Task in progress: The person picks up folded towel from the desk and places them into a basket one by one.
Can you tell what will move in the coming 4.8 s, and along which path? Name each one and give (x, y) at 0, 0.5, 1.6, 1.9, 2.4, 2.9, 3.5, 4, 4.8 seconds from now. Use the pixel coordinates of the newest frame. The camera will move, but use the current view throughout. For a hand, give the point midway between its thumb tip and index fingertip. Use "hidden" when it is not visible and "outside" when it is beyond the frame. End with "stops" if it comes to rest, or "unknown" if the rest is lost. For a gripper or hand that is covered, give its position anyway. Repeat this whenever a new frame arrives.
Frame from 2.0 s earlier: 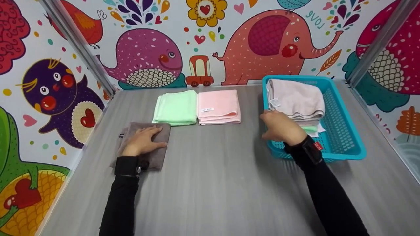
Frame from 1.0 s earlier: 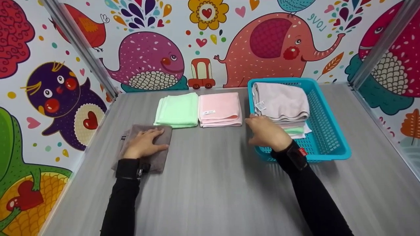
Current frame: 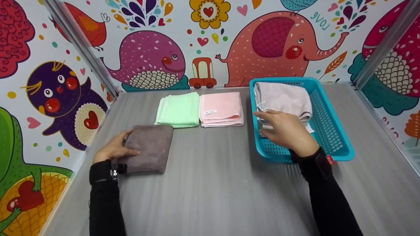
folded gray-brown towel: (147, 149) (189, 148) (208, 150) (208, 151) (207, 147) (210, 135) (252, 118) (293, 125) (289, 131)
left hand: (137, 144) (180, 142) (199, 145) (200, 146) (199, 143) (200, 132) (241, 127) (281, 131) (274, 147)
right hand: (256, 127) (254, 128) (217, 151) (215, 153) (213, 151) (217, 140) (259, 123) (300, 128) (294, 144)

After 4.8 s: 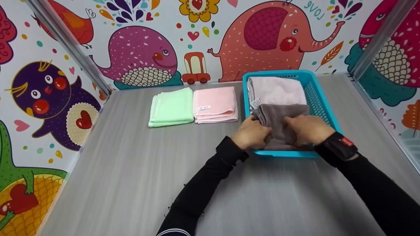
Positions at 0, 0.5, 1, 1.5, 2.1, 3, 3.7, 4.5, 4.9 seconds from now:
folded pink towel: (215, 104) (215, 104) (215, 104) (215, 104) (215, 105) (218, 143) (216, 147) stops
left hand: (268, 143) (266, 142) (272, 140) (238, 119) (218, 123) (220, 163) (205, 145) (210, 147) (210, 150)
right hand: (288, 139) (287, 136) (286, 133) (269, 135) (254, 156) (256, 161) (225, 151) (224, 158) (225, 163)

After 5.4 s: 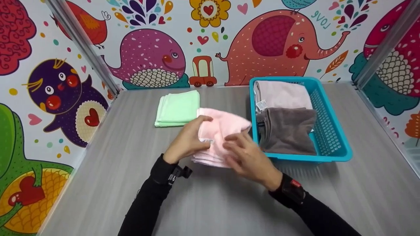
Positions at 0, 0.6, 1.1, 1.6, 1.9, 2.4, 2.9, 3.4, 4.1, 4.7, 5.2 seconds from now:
folded pink towel: (220, 137) (284, 120) (292, 128) stops
folded light green towel: (178, 108) (178, 108) (178, 108) (178, 108) (178, 108) (178, 108) (178, 108) (178, 108) (200, 117) (208, 140) (207, 145)
left hand: (212, 134) (272, 124) (273, 132) (274, 135) (275, 137) (278, 133) (230, 107) (179, 117) (200, 132) (207, 159) (197, 144)
right hand: (225, 153) (291, 123) (299, 140) (297, 140) (298, 142) (296, 139) (276, 129) (248, 142) (252, 137) (251, 137) (230, 144)

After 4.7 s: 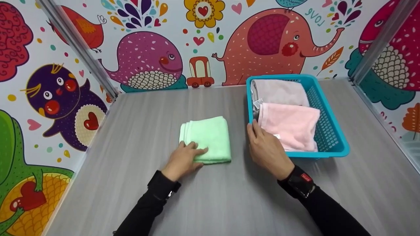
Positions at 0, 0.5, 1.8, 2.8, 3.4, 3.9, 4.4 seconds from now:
folded light green towel: (206, 140) (206, 145) (207, 147) (287, 124) stops
left hand: (206, 159) (196, 145) (201, 151) (276, 127) stops
right hand: (249, 136) (228, 143) (213, 152) (299, 129) (301, 131) (297, 128) (293, 130)

